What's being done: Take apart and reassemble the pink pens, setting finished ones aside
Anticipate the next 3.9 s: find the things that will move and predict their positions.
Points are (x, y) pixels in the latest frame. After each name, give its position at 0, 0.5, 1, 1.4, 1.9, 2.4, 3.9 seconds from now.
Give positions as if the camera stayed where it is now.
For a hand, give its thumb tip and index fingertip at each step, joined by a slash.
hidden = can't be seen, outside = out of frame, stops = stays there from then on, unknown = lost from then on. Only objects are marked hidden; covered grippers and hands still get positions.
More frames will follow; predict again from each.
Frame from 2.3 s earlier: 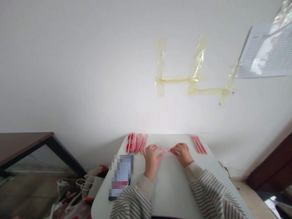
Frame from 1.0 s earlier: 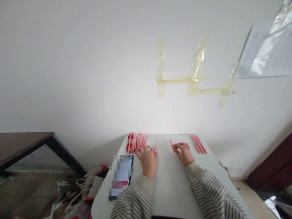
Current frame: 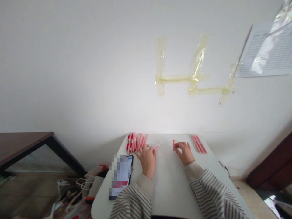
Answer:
pink pen body with white refill: (157, 148) (158, 146) (158, 146) (159, 147) (159, 148) (160, 149) (162, 150)

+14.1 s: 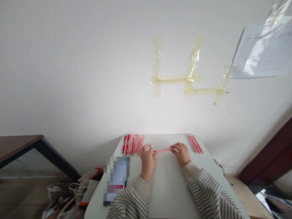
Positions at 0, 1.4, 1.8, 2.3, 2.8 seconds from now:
right hand: (170, 148)/(169, 148) (170, 148)/(169, 149) (170, 147)/(169, 149) (170, 146)/(170, 147) (173, 143)/(173, 145)

